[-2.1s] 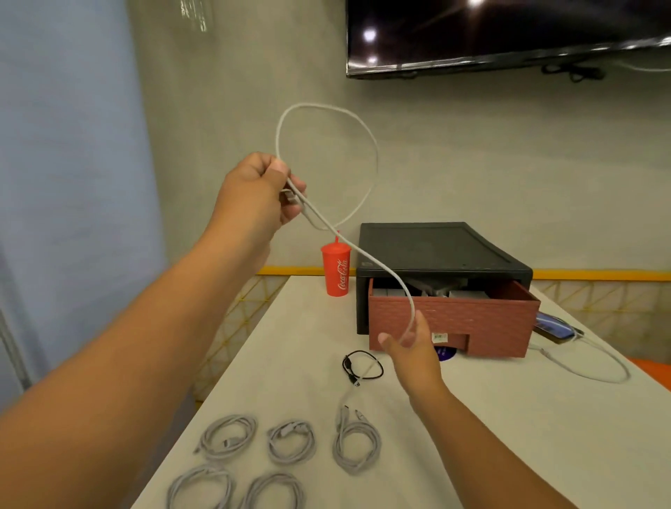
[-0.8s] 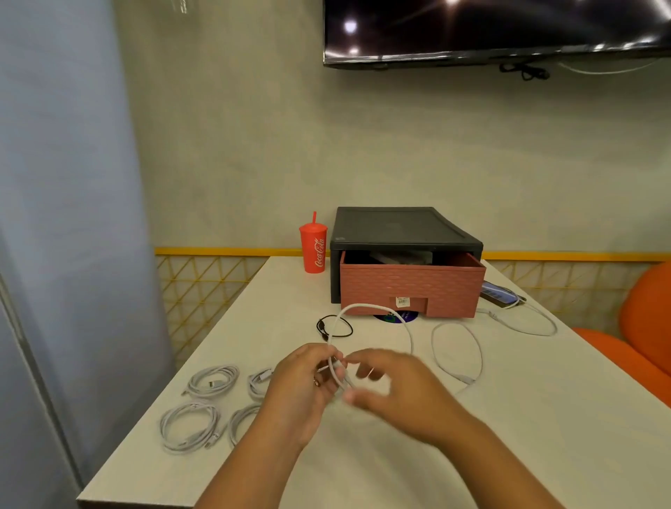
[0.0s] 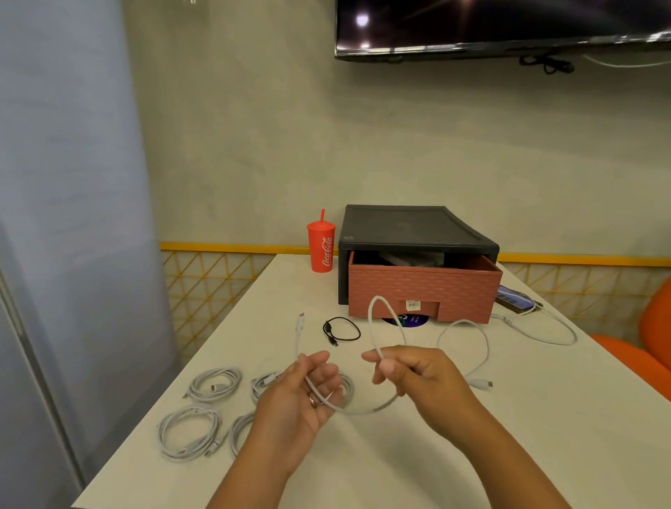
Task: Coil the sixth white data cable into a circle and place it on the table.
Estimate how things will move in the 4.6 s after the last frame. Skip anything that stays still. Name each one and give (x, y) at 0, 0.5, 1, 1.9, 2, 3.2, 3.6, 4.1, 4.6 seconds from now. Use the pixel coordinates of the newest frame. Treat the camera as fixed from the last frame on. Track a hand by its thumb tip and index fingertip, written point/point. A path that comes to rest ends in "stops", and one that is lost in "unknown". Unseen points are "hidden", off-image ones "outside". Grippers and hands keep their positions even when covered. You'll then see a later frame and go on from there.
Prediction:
white data cable: (401, 344) (375, 395) (390, 400) (323, 365) (317, 362) (334, 367) (314, 353) (311, 358) (309, 358)
left hand: (308, 354)/(332, 357) (324, 346)/(346, 353) (303, 336)/(313, 354) (326, 351)/(345, 350) (313, 342)/(341, 341) (337, 345)/(360, 355) (307, 317)/(331, 316) (294, 311)/(321, 311) (287, 317)/(320, 318)
right hand: (374, 359)/(366, 376) (375, 439)/(350, 448) (442, 402)/(433, 407) (326, 367)/(316, 376) (330, 375)/(313, 374) (341, 307)/(338, 312) (331, 366)/(303, 347) (380, 379)/(385, 390) (420, 378)/(434, 387)

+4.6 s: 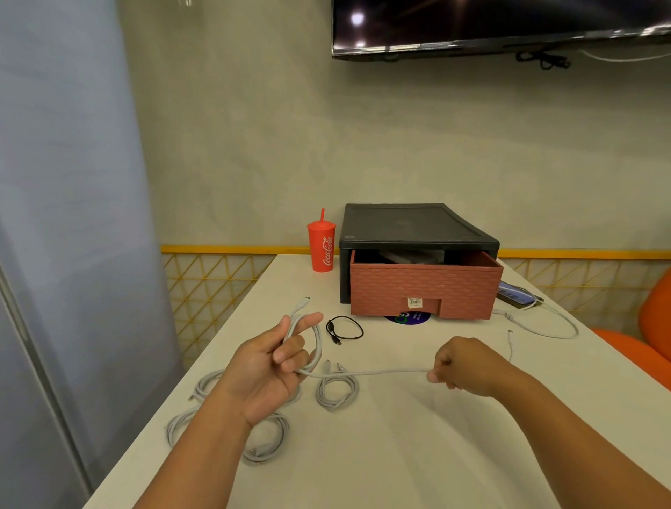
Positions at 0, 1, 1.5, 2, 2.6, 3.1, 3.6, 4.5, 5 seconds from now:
white data cable: (315, 357) (303, 357) (314, 348) (335, 362) (337, 367) (341, 368) (336, 349) (357, 392) (354, 367)
left hand: (292, 317)/(325, 317) (299, 329)/(322, 333) (297, 327)/(296, 334) (307, 340)/(337, 345) (315, 330)/(326, 348) (325, 339)/(338, 359) (307, 325)/(324, 341) (352, 334)/(353, 364) (342, 319)/(349, 339)
right hand: (425, 374)/(439, 383) (321, 410)/(292, 398) (385, 360)/(379, 373) (361, 358)/(344, 362) (360, 362)/(354, 360) (349, 363)/(342, 328) (358, 330)/(351, 339) (350, 314)/(349, 318) (354, 355)/(358, 361)

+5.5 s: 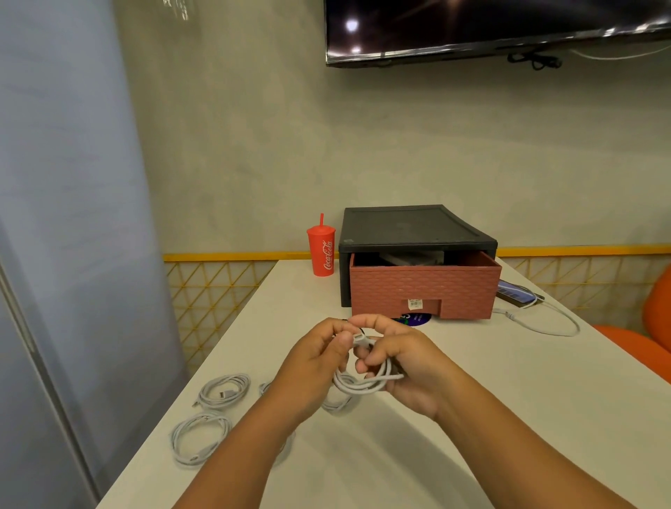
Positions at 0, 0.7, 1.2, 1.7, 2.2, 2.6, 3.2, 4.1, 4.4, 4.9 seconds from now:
white data cable: (364, 367) (360, 368) (346, 353) (339, 364) (342, 358) (348, 353) (370, 339) (355, 348) (342, 360) (344, 375)
left hand: (350, 327)/(365, 336) (340, 325)/(354, 331) (302, 313)/(324, 322) (283, 320)/(309, 324) (304, 317)/(316, 322) (309, 326)/(316, 328) (342, 341)/(359, 355) (340, 352)/(344, 365) (320, 353)/(340, 357) (324, 356)/(345, 362)
right hand: (367, 370)/(338, 331) (354, 329)/(341, 333) (369, 328)/(351, 325) (350, 335)/(354, 342) (362, 310)/(345, 324) (371, 314)/(357, 310) (394, 301)/(383, 294) (377, 315)/(361, 311) (362, 351)/(355, 339) (361, 349)/(351, 343)

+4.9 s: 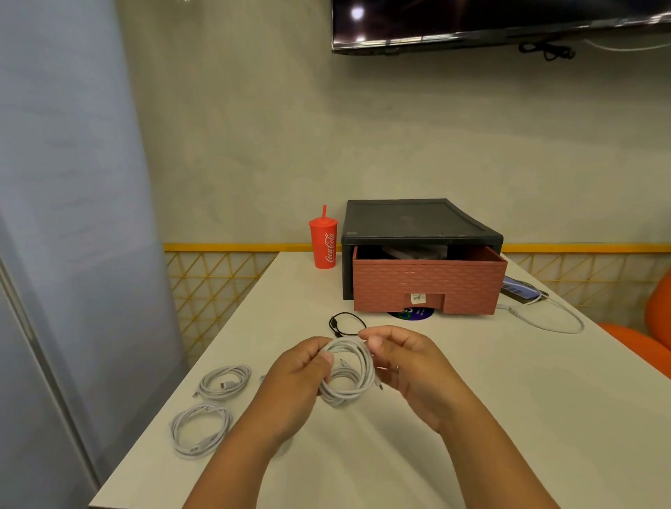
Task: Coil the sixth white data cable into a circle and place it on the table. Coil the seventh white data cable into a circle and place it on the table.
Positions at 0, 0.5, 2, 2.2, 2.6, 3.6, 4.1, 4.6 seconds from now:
white data cable: (347, 368) (333, 415) hidden (349, 435) stops
white data cable: (547, 314) (547, 314) (547, 314) (547, 314) (547, 314) (560, 319) (544, 345) (499, 374)
left hand: (327, 349)/(349, 356) (354, 423)/(333, 369) (379, 399)/(375, 372) (418, 402)/(410, 372) (454, 386)/(437, 360) (460, 375)/(440, 349) (452, 372)/(455, 396) (343, 326)/(340, 340)
right hand: (365, 342)/(355, 336) (342, 406)/(337, 394) (406, 396)/(407, 377) (445, 385)/(448, 369) (501, 358)/(509, 347) (541, 345)/(542, 349) (458, 378)/(452, 382) (438, 398)/(442, 417)

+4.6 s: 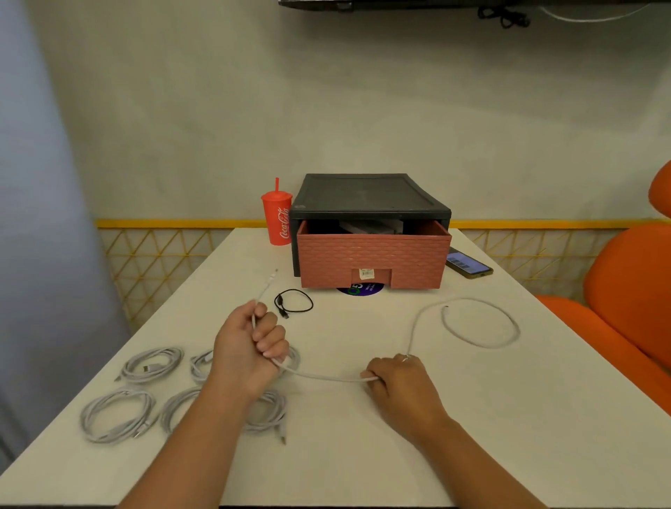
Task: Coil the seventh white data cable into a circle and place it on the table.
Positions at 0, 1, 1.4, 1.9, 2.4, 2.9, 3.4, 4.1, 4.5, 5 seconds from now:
white data cable: (409, 346) (431, 352) (429, 331) (307, 350) (320, 356) (318, 349) (281, 325) (323, 352) (302, 332) (277, 309)
left hand: (266, 303)/(261, 317) (300, 320)/(315, 335) (306, 324)/(315, 342) (303, 307)/(326, 311) (292, 297)/(290, 321) (323, 323)/(347, 334) (268, 299)/(295, 294) (324, 334)/(343, 360) (301, 311)/(320, 314) (260, 282)/(288, 276)
right hand: (370, 371)/(374, 390) (342, 308)/(343, 322) (347, 297)/(348, 313) (323, 381)/(310, 381) (374, 349)/(387, 365) (328, 308)/(326, 316) (308, 360)/(317, 376) (373, 329)/(402, 337) (328, 344)/(310, 352) (339, 355)/(316, 337)

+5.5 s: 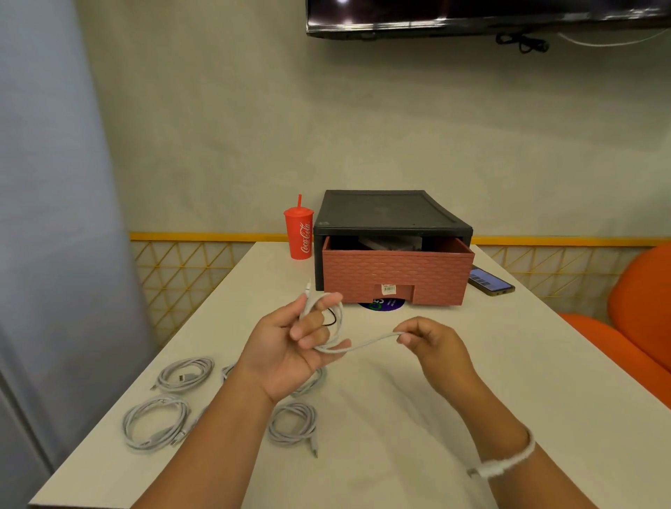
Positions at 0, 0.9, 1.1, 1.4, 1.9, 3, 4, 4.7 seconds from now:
white data cable: (325, 325) (323, 311) (313, 311) (318, 307) (303, 305) (331, 361) (323, 349) (334, 373)
left hand: (317, 292)/(344, 299) (314, 291)/(339, 297) (294, 290)/(321, 288) (292, 283)/(303, 290) (277, 270)/(279, 297) (339, 323)/(353, 351) (308, 325)/(324, 319) (317, 345)/(324, 375)
right hand: (397, 334)/(391, 335) (365, 317)/(346, 290) (366, 351)/(352, 341) (362, 338)/(359, 347) (397, 340)/(397, 335) (335, 353)/(324, 354) (386, 366)/(375, 345) (350, 362)/(332, 370)

